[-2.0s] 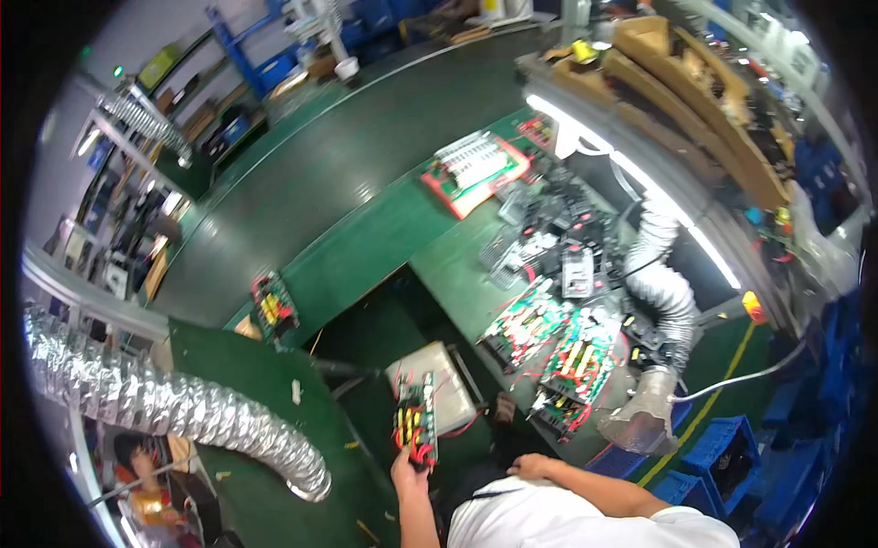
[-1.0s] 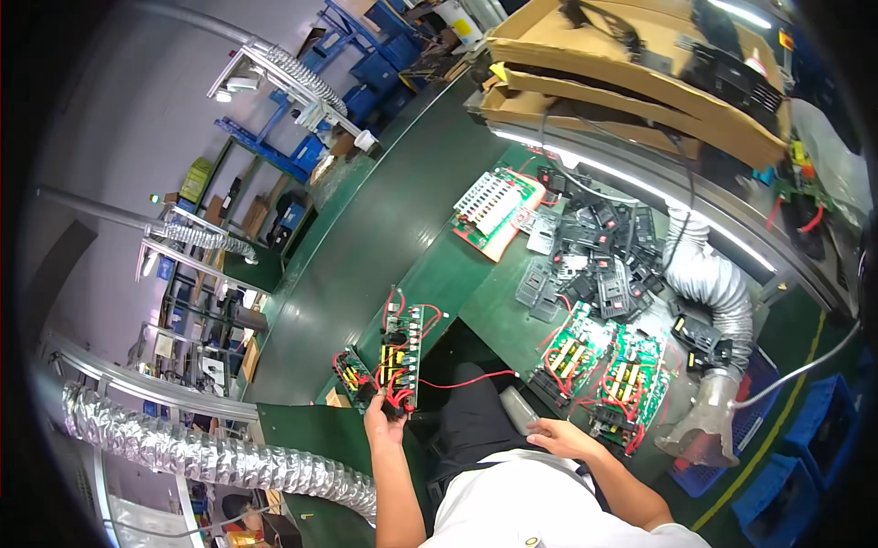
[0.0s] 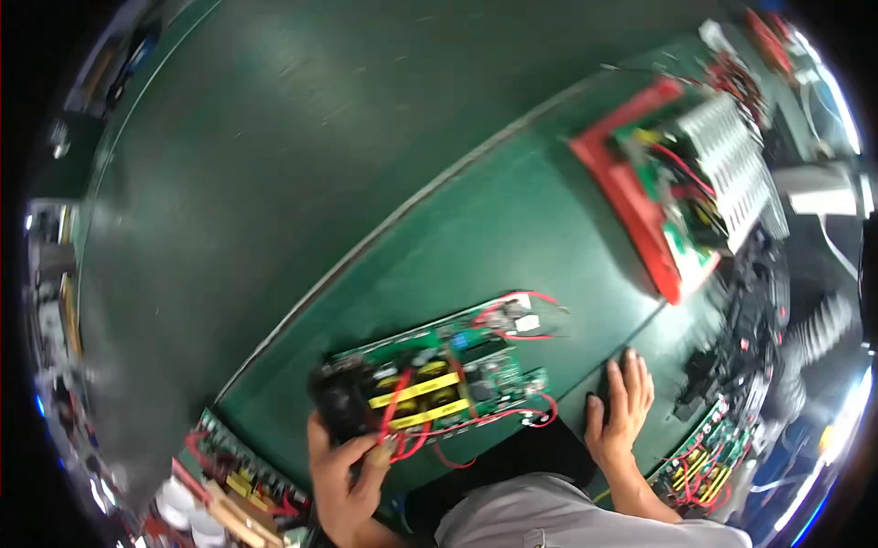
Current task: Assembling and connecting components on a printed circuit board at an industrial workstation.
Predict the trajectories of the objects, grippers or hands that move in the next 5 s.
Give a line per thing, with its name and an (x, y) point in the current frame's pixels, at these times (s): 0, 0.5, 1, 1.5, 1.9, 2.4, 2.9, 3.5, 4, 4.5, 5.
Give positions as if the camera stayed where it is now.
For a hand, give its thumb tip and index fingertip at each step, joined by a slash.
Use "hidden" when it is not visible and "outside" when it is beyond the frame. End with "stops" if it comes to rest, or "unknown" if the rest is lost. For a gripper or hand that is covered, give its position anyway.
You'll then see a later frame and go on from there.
green circuit board with yellow transformers and red wires: (428, 388) (405, 374) (421, 362) (362, 399) stops
black slotted plastic end panel: hidden hidden hidden (707, 373) (511, 413) (501, 365) (532, 417) (547, 320) (543, 340) (490, 385) (495, 393)
left hand: (382, 452)/(370, 442) (328, 415)/(303, 404) (450, 377)/(429, 329) (388, 397)/(347, 348) (449, 417)/(464, 346) (429, 394)/(425, 328) (466, 415)/(487, 370) (385, 377)/(374, 309) (407, 370)/(401, 308) (422, 380)/(416, 307) (446, 400)/(441, 332)
right hand: (598, 401)/(613, 364) (563, 432)/(579, 411) (665, 364)/(703, 349) (730, 385)/(719, 381) (569, 405)/(559, 401) (603, 405)/(587, 329) (654, 423)/(647, 351) (588, 357)/(580, 329) (570, 390)/(570, 349) (540, 406)/(524, 363) (538, 403)/(524, 368)

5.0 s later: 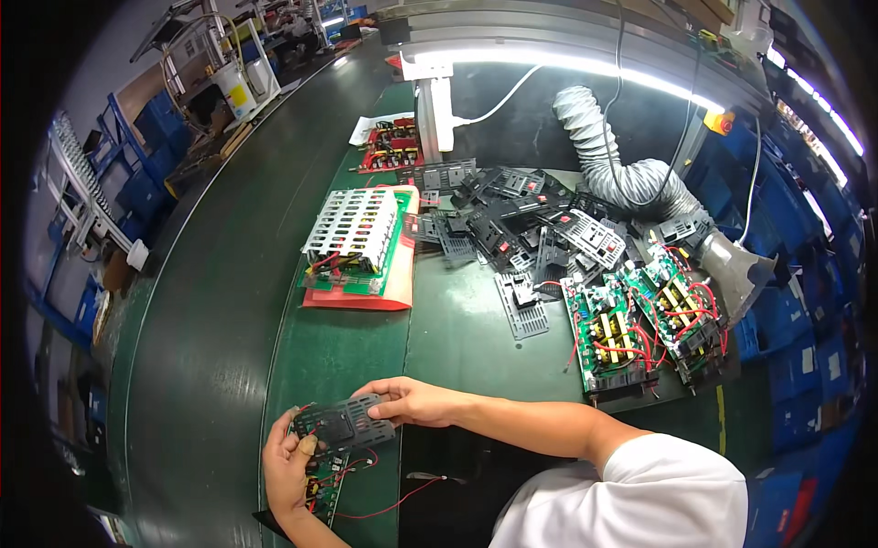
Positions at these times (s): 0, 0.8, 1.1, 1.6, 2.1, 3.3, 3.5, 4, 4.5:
black slotted plastic end panel: (344, 425) (322, 425) (337, 398) (363, 335) (356, 335) (356, 325) (333, 352) (353, 421) (386, 403)
left hand: (313, 438)/(295, 410) (290, 440)/(273, 413) (295, 438)/(273, 411) (281, 447)/(261, 417) (279, 446)/(264, 422) (295, 442)/(285, 415) (287, 446)/(265, 416) (324, 436)/(313, 405) (350, 429)/(336, 392)
right hand: (370, 414)/(349, 403) (369, 425)/(369, 428) (378, 402)/(378, 407) (395, 345)/(399, 312) (362, 360)/(369, 321) (368, 333)/(368, 309) (341, 363)/(342, 337) (379, 419)/(367, 383) (430, 397)/(418, 390)

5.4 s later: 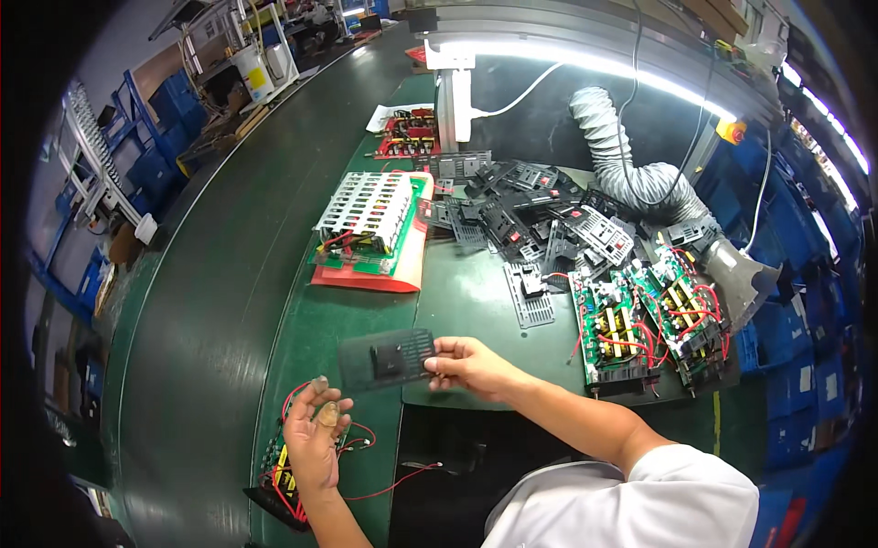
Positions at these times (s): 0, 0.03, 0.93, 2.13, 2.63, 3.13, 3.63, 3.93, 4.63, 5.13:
black slotted plastic end panel: (388, 359) (389, 352) (414, 336) (348, 392) (343, 392) (348, 382) (386, 395) (392, 402) (370, 400) (372, 382)
black slotted end panel with socket and red switch: hidden hidden hidden (447, 215) (448, 317) (457, 323) (453, 328) (453, 328) (442, 324) (447, 336)
left hand: (331, 406)/(321, 383) (328, 406)/(319, 384) (327, 405)/(322, 382) (315, 408)/(307, 390) (310, 408)/(307, 391) (308, 401)/(311, 383) (340, 413)/(342, 405) (344, 417)/(349, 406) (327, 407)/(327, 389) (334, 407)/(325, 384)
right hand: (425, 363)/(423, 365) (429, 358)/(426, 359) (427, 347)/(424, 315) (458, 228)/(469, 197) (458, 316)/(443, 298) (465, 356)/(448, 316) (435, 375)/(422, 376) (434, 396)/(424, 390) (453, 337)/(450, 299) (417, 382)/(407, 370)

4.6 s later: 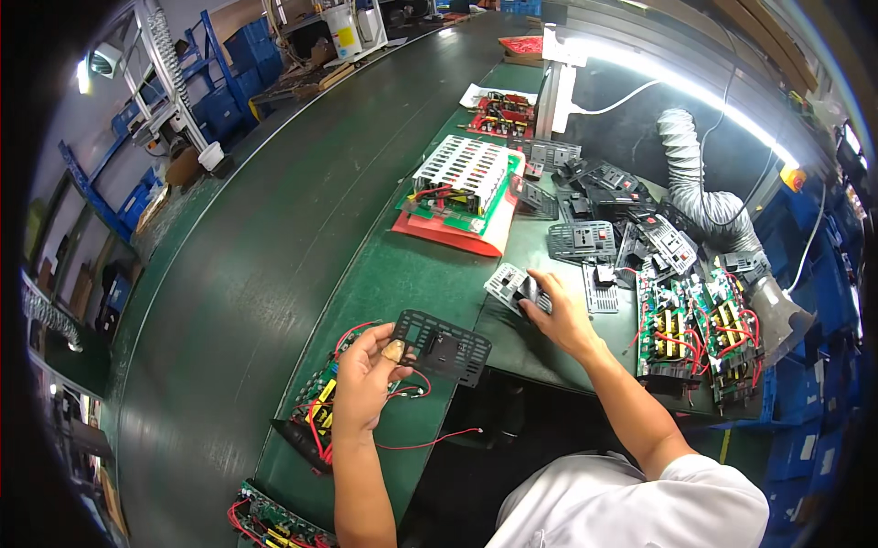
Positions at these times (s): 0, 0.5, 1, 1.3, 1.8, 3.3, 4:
black slotted plastic end panel: (442, 347) (449, 329) (766, 248) (735, 254) hidden hidden hidden
black slotted end panel with socket and red switch: (519, 292) (518, 306) (518, 306) (518, 306) (518, 306) (392, 272) (393, 277)
left hand: (397, 345)/(399, 328) (405, 346)/(399, 323) (421, 362)/(423, 340) (410, 367)/(415, 352) (360, 362)/(361, 349) (342, 337)/(333, 316) (349, 314)/(346, 308)
right hand: (525, 308)/(530, 271) (494, 336)/(483, 325) (783, 248)/(782, 240) (754, 250)/(755, 243) (669, 221)/(663, 202) (406, 253)/(381, 258) (400, 263)/(380, 268)

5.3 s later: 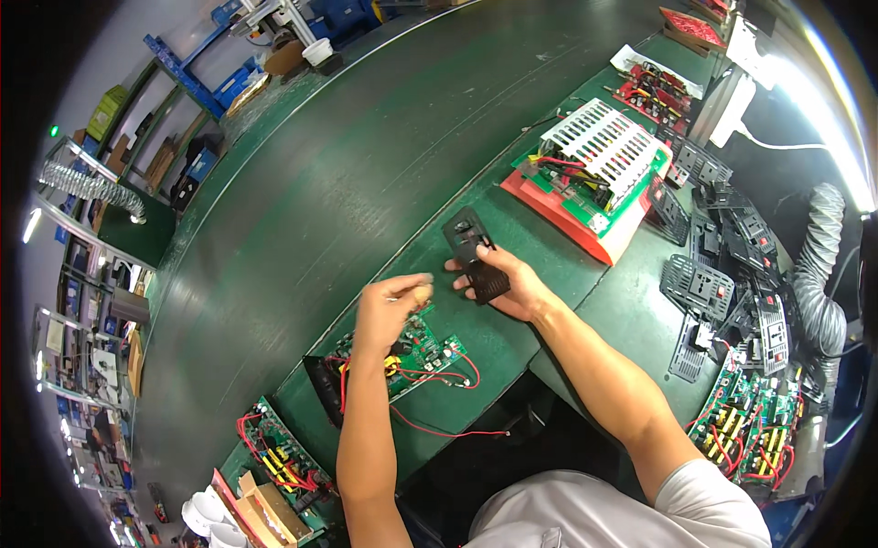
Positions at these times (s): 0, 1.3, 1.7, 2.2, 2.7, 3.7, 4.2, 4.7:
black slotted end panel with socket and red switch: (476, 255) (452, 270) (449, 275) (436, 280) (437, 286) (437, 285) (451, 277) (451, 277)
left hand: (427, 292)/(427, 278) (418, 289)/(420, 273) (412, 299)/(407, 277) (420, 316)/(421, 303) (420, 313)/(421, 302) (424, 315)/(419, 295) (396, 373)/(402, 367) (297, 348)/(293, 340)
right hand: (482, 247)/(460, 243) (444, 288)/(446, 248) (440, 287)/(444, 254) (432, 287)/(434, 268) (429, 293)/(436, 259) (434, 294)/(436, 259) (449, 393)/(448, 372) (477, 393)/(475, 375)

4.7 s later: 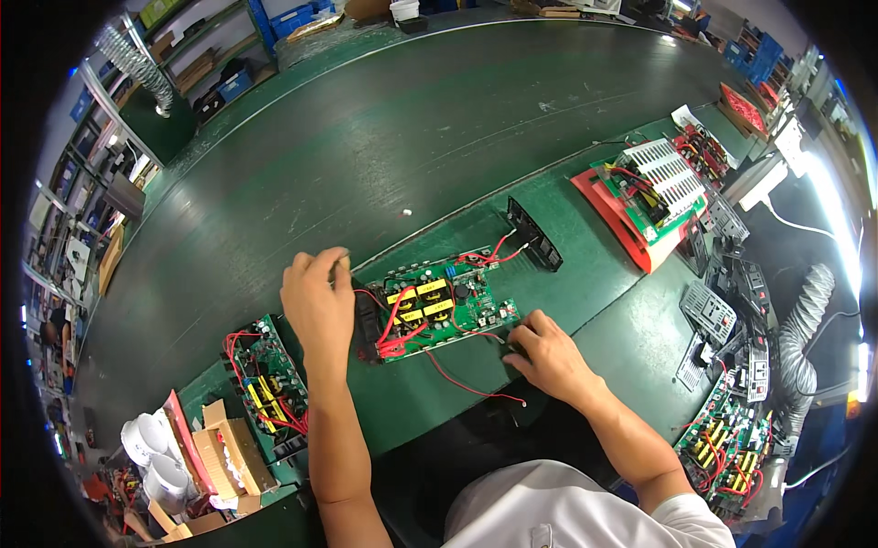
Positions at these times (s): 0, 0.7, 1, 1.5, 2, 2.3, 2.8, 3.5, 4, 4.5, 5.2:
black slotted end panel with socket and red switch: (534, 234) (534, 234) (534, 234) (534, 234) (534, 234) (534, 234) (520, 246) (513, 257) (514, 261) (522, 255) (527, 255)
left hand: (343, 264)/(341, 255) (461, 322)/(467, 282) (420, 232)/(429, 219) (553, 295)/(546, 286) (529, 302)/(528, 295) (517, 281)/(521, 270) (480, 253)/(479, 249) (475, 254)/(476, 245) (481, 252)/(483, 245) (478, 248)/(484, 238) (501, 261)/(513, 248)
right hand: (512, 357)/(515, 339) (492, 311)/(495, 309) (532, 282)/(524, 279) (565, 278)/(550, 271) (541, 293)/(536, 292) (527, 283)/(525, 290) (512, 253)/(507, 225) (508, 266)/(502, 234) (507, 275)/(505, 237) (525, 258)/(524, 228) (521, 260)/(520, 259)

